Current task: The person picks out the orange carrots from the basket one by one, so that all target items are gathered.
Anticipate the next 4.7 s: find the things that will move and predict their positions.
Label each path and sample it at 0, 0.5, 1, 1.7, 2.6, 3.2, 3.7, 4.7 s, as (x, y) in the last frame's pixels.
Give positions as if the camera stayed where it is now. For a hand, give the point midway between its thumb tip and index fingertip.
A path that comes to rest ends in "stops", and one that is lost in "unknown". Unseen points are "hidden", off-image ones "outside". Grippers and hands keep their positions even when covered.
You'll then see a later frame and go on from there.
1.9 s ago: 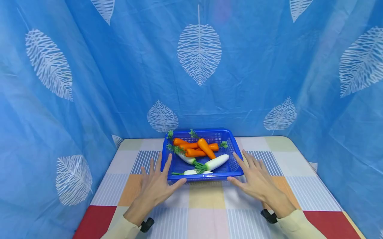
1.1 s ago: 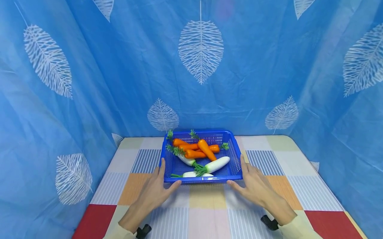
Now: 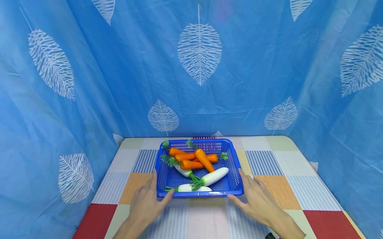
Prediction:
orange carrot: (204, 159) (204, 160) (204, 160) (203, 158) (203, 156) (213, 149) (237, 153) (250, 171)
left hand: (164, 180) (167, 172) (168, 168) stops
right hand: (235, 183) (229, 171) (208, 155) (199, 155) (202, 151) (212, 140) (235, 144) (251, 164)

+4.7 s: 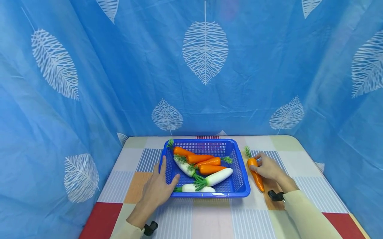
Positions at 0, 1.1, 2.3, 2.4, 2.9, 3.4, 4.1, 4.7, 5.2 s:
orange carrot: (210, 170) (210, 170) (204, 172) (204, 171) (203, 171) (203, 170) (203, 160) (220, 155) (238, 155)
right hand: (255, 164) (241, 147) (203, 167) (203, 168) (203, 172) (204, 170) (204, 160) (215, 148) (230, 144)

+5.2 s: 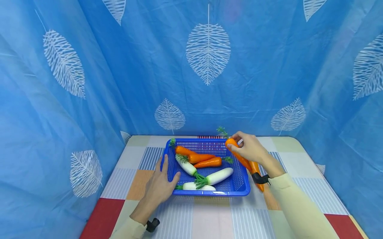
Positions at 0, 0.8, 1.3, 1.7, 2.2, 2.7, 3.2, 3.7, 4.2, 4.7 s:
orange carrot: (238, 153) (260, 161) (265, 166) (265, 170) (264, 172) (266, 172) stops
right hand: (231, 144) (256, 150) (264, 155) (265, 159) (265, 162) (270, 161) (265, 155) (246, 149) (225, 149) (205, 157)

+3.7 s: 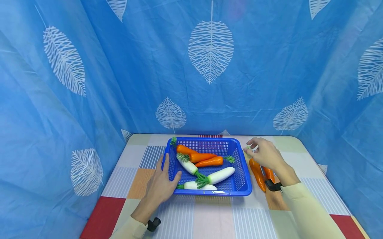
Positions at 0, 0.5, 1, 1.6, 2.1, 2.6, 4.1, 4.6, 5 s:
orange carrot: (202, 157) (202, 157) (202, 157) (202, 157) (197, 158) (197, 158) (204, 154) (211, 152) (218, 150)
right hand: (248, 149) (227, 149) (206, 157) (195, 161) (195, 160) (196, 160) (201, 155) (208, 153) (215, 151)

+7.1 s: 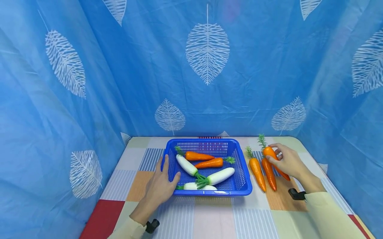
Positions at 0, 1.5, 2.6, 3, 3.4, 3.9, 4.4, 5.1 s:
orange carrot: (275, 161) (278, 171) stops
right hand: (270, 153) (278, 162) (279, 155) (263, 147) (237, 145) (208, 150) (195, 158) (192, 158)

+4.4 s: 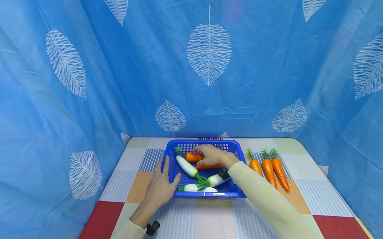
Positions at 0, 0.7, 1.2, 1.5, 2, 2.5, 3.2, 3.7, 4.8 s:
orange carrot: (195, 157) (195, 159) (195, 159) (195, 157) (199, 152) (206, 151) (222, 151) (235, 151) (265, 155)
right hand: (195, 159) (192, 159) (192, 158) (192, 156) (197, 151) (203, 147) (217, 145) (231, 144) (262, 149)

